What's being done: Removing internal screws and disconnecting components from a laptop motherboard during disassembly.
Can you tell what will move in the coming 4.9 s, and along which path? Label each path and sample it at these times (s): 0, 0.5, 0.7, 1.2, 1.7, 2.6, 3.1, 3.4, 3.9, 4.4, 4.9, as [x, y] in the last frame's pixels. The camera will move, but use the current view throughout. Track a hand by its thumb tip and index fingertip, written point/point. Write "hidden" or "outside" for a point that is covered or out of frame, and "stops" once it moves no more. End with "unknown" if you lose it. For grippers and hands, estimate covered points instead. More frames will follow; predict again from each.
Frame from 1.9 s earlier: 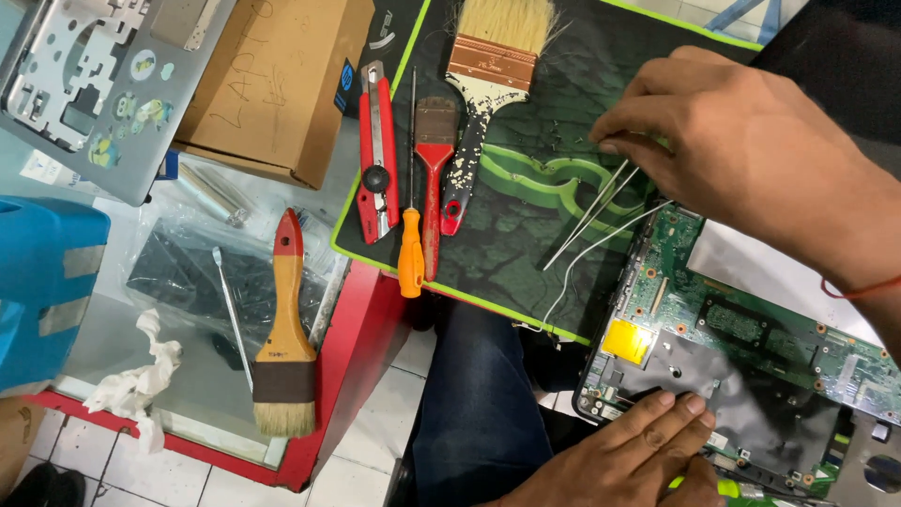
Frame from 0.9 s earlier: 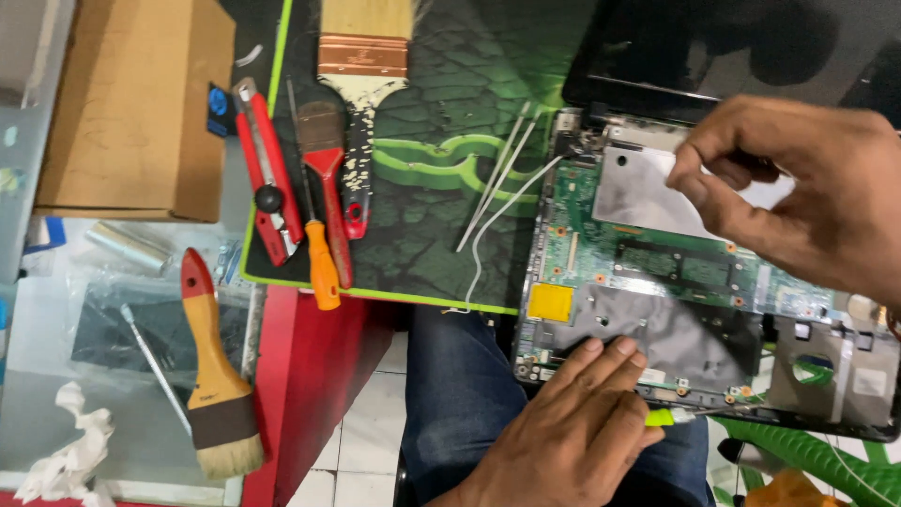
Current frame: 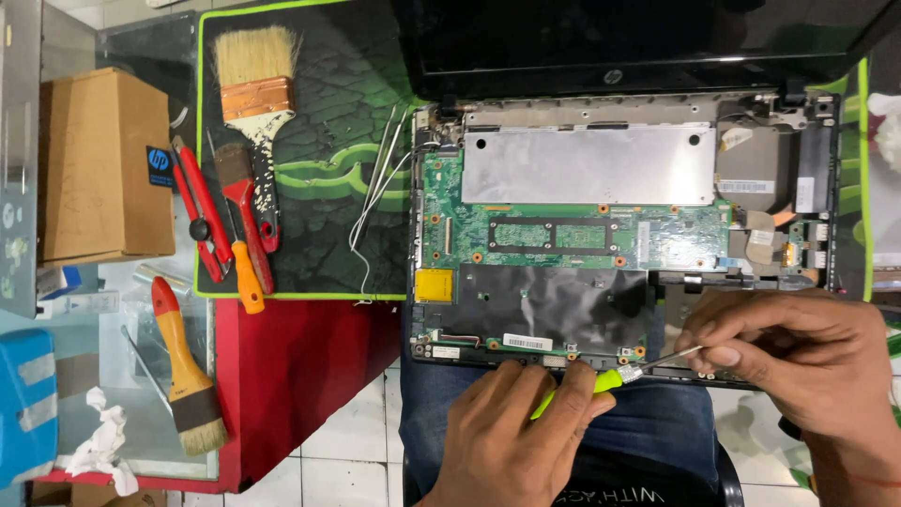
green-handled screwdriver: [612, 379] [640, 340] [689, 294] hidden hidden hidden hidden hidden hidden hidden hidden
left hand: [612, 395]/[586, 366] [608, 365]/[598, 328] [675, 315]/[655, 288] [650, 213]/[707, 177] [717, 210]/[777, 212] [735, 205]/[759, 212] [763, 172]/[769, 191] [618, 174]/[606, 169] [744, 215]/[742, 203] [701, 253]/[720, 275] [677, 214]/[690, 261]
right hand: [706, 346]/[705, 338] [690, 347]/[680, 326] [688, 377]/[690, 261] [696, 329]/[768, 168] [762, 269]/[797, 170] [792, 206]/[857, 207] unknown

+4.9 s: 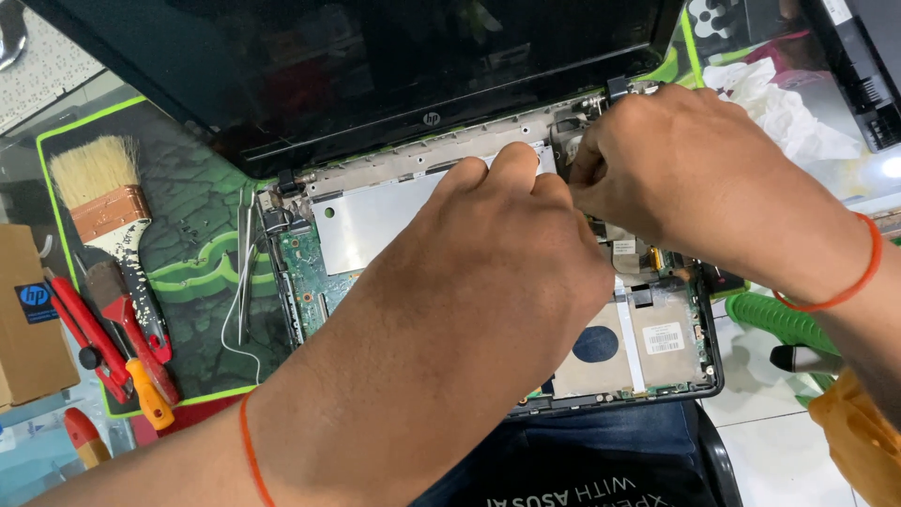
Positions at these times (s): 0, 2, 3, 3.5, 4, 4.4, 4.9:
green-handled screwdriver: hidden [203, 412] [378, 438] [384, 448] hidden hidden hidden
partly disassembled HP laptop: [472, 225] [474, 182] [418, 290] [455, 268] [549, 275] [547, 248] [539, 237]
laptop cooling fan: hidden hidden hidden [473, 35] [473, 35] [473, 35] outside
left hand: [502, 268]/[524, 316] [211, 424]/[202, 428] [403, 439]/[354, 447] [415, 437]/[366, 446] [436, 416]/[378, 384] [425, 415]/[377, 394] [433, 401]/[386, 420]
right hand: [608, 189]/[629, 218] [609, 334]/[604, 252] unknown

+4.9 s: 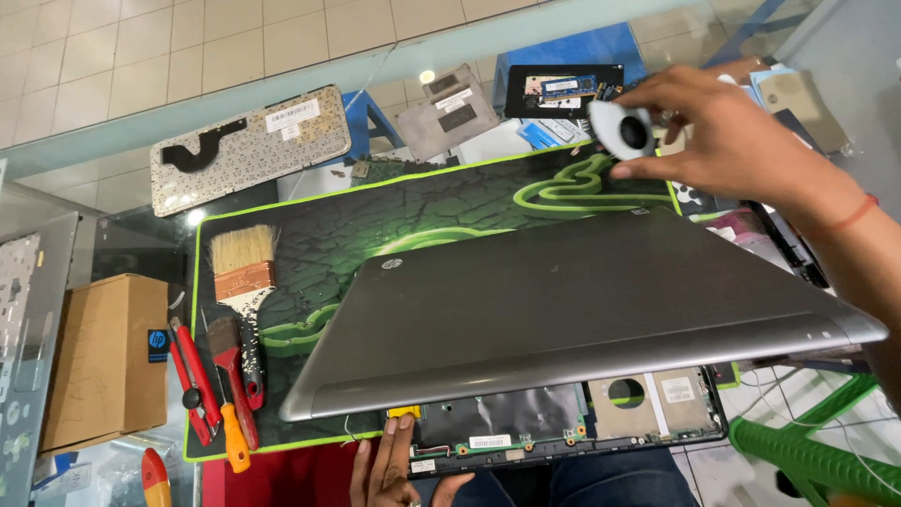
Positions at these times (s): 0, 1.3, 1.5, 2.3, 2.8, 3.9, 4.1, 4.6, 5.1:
green-handled screwdriver: hidden [457, 332] [395, 140] [669, 426] [541, 252] [600, 248] [620, 237] [623, 246] [620, 235]
partly disassembled HP laptop: [563, 324] [538, 314] [522, 301] [538, 297] stops
laptop cooling fan: [622, 130] [633, 374] [636, 381] [656, 447] [609, 280] [635, 270] [650, 265] stops
small scrap of whitish tape: hidden hidden [611, 248] [611, 248] [611, 248] [755, 276] hidden hidden hidden
left hand: [474, 466]/[428, 485] [566, 316]/[439, 320] [533, 153]/[405, 138] [620, 497]/[665, 414] [629, 318]/[579, 258] [646, 319]/[603, 258] [654, 317]/[616, 264] [647, 316]/[616, 262] [635, 307]/[609, 262]
right hand: [619, 180]/[612, 108] [649, 391]/[632, 333] [654, 399]/[631, 334] [665, 404]/[649, 332] [667, 308]/[667, 279] [771, 279]/[781, 279] [779, 279]/[784, 262] [670, 319]/[679, 286] [669, 323]/[672, 303]

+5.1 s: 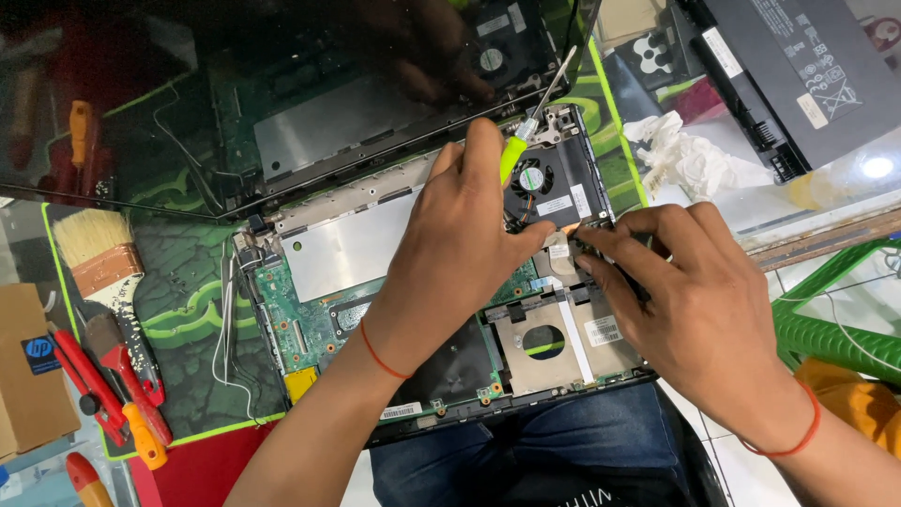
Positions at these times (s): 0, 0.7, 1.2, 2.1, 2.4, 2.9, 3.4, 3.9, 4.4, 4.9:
green-handled screwdriver: [515, 148] [507, 143] [510, 111] [521, 133] [514, 132] [512, 119] [532, 135] [545, 139] [538, 145] [503, 138]
left hand: [549, 236]/[495, 190] [542, 237]/[491, 174] [520, 182]/[492, 131] [568, 210]/[500, 163] [559, 203]/[496, 154] [520, 157]/[493, 138] [498, 163]/[504, 156] [508, 170]/[512, 133] [493, 180]/[504, 145] [514, 169]/[487, 149]
right hand: [585, 254]/[587, 229] [555, 264]/[569, 240] [575, 245]/[565, 217] [582, 242]/[572, 205] [584, 231]/[583, 186] [587, 238]/[570, 187] [593, 203]/[565, 167] [593, 220]/[569, 171] [593, 229]/[563, 181] [562, 226]/[548, 182]

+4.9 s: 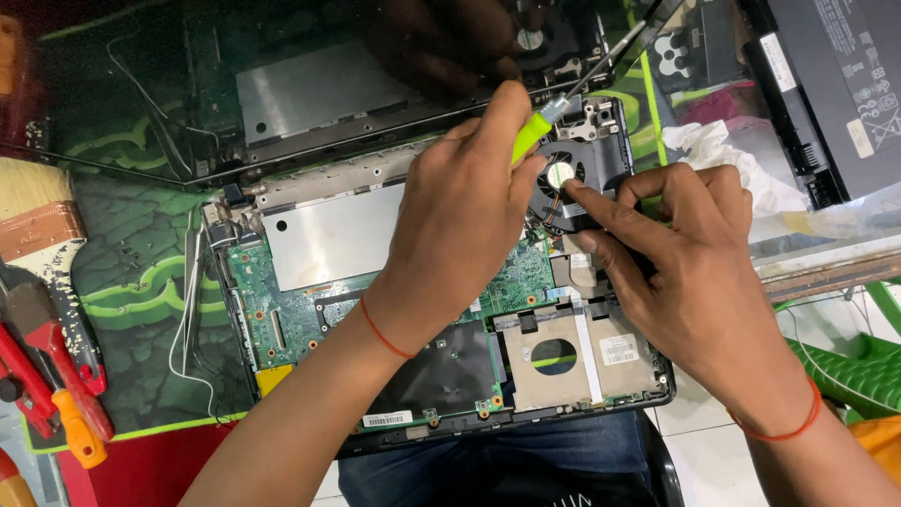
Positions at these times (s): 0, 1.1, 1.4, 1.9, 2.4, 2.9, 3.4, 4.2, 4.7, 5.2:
green-handled screwdriver: [536, 128] [527, 189] [547, 164] [466, 186] [486, 170] [490, 165] [487, 159] [499, 205] [518, 273] [532, 268]
left hand: [541, 164]/[519, 139] [515, 219]/[517, 150] [483, 178]/[513, 174] [455, 206]/[440, 191] [464, 186]/[462, 169] [469, 185]/[469, 168] [487, 174]/[467, 165] [509, 233]/[481, 219] [497, 279]/[501, 250] [524, 287]/[507, 278]
right hand: [586, 233]/[577, 183] [593, 253]/[589, 143] [597, 251]/[592, 144] [592, 250]/[588, 138] [598, 262]/[592, 153] [601, 261]/[593, 160] [603, 257]/[589, 152] [602, 251]/[587, 143] [618, 244]/[594, 142] [616, 238]/[595, 154]

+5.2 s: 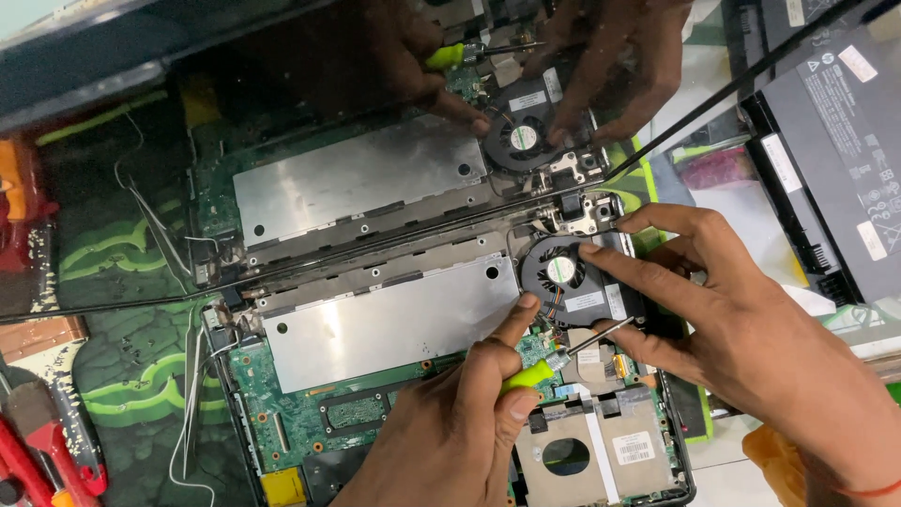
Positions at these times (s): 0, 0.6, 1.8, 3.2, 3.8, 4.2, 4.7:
green-handled screwdriver: [535, 373] [556, 431] outside outside outside outside outside
left hand: [528, 395]/[510, 383] outside/[542, 421] outside outside outside outside/[406, 491] outside/[441, 499]
right hand: [620, 335]/[593, 255] [610, 294]/[581, 258] [145, 374]/[137, 345] [69, 404]/[69, 387] outside/[416, 491] outside outside/[590, 478]

